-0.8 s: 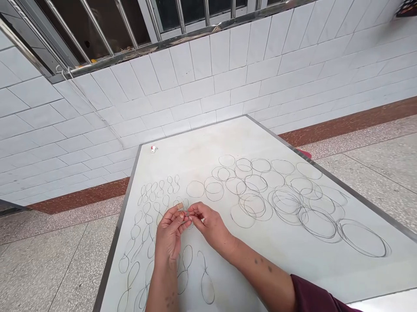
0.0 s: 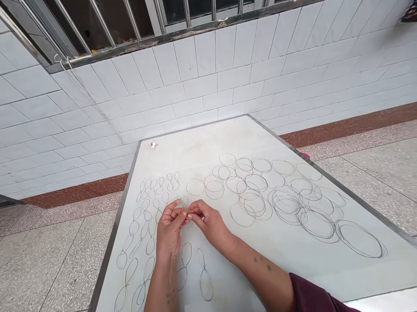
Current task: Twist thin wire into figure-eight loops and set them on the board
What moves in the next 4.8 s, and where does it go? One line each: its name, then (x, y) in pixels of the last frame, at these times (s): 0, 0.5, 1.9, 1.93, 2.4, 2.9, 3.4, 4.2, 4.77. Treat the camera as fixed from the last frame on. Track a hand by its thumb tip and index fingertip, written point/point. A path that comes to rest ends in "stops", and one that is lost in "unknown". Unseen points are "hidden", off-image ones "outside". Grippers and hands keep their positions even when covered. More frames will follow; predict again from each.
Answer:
right hand: (190, 216)/(189, 213) (192, 216)/(191, 213) (191, 212)/(191, 216) (191, 212)/(191, 217) (190, 212)/(193, 218) (191, 211)/(194, 215) (196, 213)/(196, 215) (199, 210)/(200, 214) (208, 206)/(203, 207)

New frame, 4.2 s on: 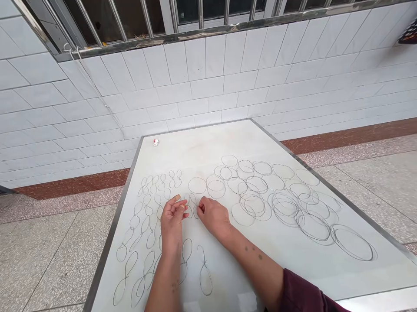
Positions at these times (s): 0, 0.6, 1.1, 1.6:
left hand: (183, 203)/(179, 196) (182, 203)/(178, 197) (179, 203)/(174, 197) (172, 203)/(166, 198)
right hand: (200, 208)/(201, 211) (209, 204)/(204, 205) (202, 211)/(200, 214) (208, 206)/(204, 209)

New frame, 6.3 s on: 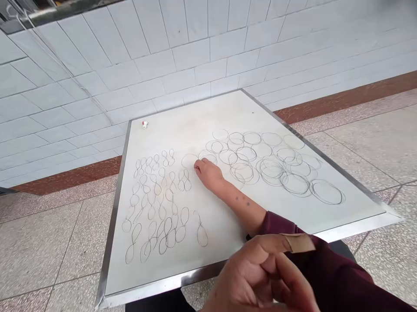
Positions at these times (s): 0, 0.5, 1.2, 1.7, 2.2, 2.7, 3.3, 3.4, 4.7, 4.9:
thin wire loop: (190, 161) (188, 161) (198, 230) (221, 299) outside outside outside outside outside outside
left hand: outside/(298, 244) (253, 269)/(251, 234) (180, 238)/(178, 222) (204, 308)/(198, 273) outside outside outside/(224, 307) outside/(221, 301) outside/(187, 289) outside/(180, 289)
right hand: (198, 169)/(196, 171) (197, 166)/(194, 168) (214, 219)/(216, 220) (232, 273)/(212, 259) (245, 310)/(222, 303) outside outside outside outside outside

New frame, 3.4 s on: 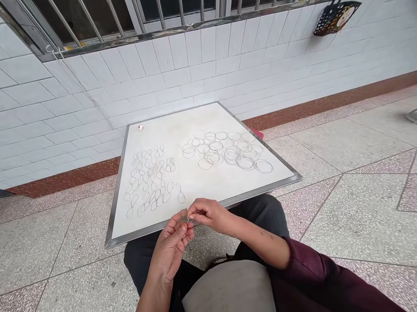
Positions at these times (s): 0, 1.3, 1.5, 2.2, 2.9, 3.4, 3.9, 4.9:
thin wire loop: (189, 223) (188, 229) (185, 229) (182, 230) (188, 226) (189, 223) stops
left hand: (187, 224)/(186, 214) (178, 224)/(167, 209) (175, 222)/(163, 210) (178, 223)/(164, 212) (187, 223)/(176, 210) (188, 227)/(184, 209) (190, 229)/(186, 209) (184, 223)/(176, 206)
right hand: (191, 217)/(189, 220) (201, 215)/(197, 221) (196, 215)/(194, 224) (189, 222)/(185, 222) (188, 225)/(187, 222) (191, 225)/(192, 219) (191, 225)/(194, 220) (184, 220)/(189, 219)

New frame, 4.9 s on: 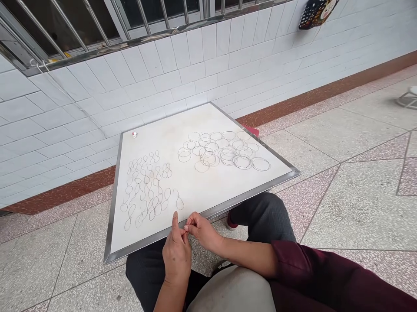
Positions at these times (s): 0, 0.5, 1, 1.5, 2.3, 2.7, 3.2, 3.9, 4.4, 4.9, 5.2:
left hand: (184, 231)/(174, 214) (181, 229)/(169, 213) (181, 228)/(169, 215) (189, 232)/(174, 219) (186, 232)/(170, 219) (185, 231)/(172, 218) (181, 230)/(173, 220) (184, 233)/(171, 221) (184, 234)/(173, 221) (184, 231)/(171, 221) (186, 232)/(175, 222)

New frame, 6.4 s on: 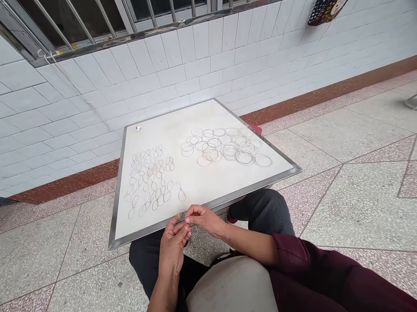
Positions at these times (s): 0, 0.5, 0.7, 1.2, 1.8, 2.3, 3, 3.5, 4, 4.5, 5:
left hand: (189, 225)/(181, 215) (189, 228)/(184, 218) (189, 229)/(185, 220) (190, 229)/(186, 223) (189, 229)/(185, 221) (189, 227)/(185, 221) (186, 225)/(183, 219) (185, 226)/(182, 218) (185, 226)/(182, 219) (182, 225)/(177, 221) (184, 226)/(178, 218)
right hand: (185, 221)/(188, 219) (186, 225)/(187, 222) (185, 226)/(186, 220) (185, 227)/(179, 219) (184, 226)/(179, 218) (185, 224)/(183, 221) (184, 223)/(182, 221) (183, 224)/(182, 222) (183, 225)/(182, 223) (182, 221)/(184, 221) (183, 221)/(185, 221)

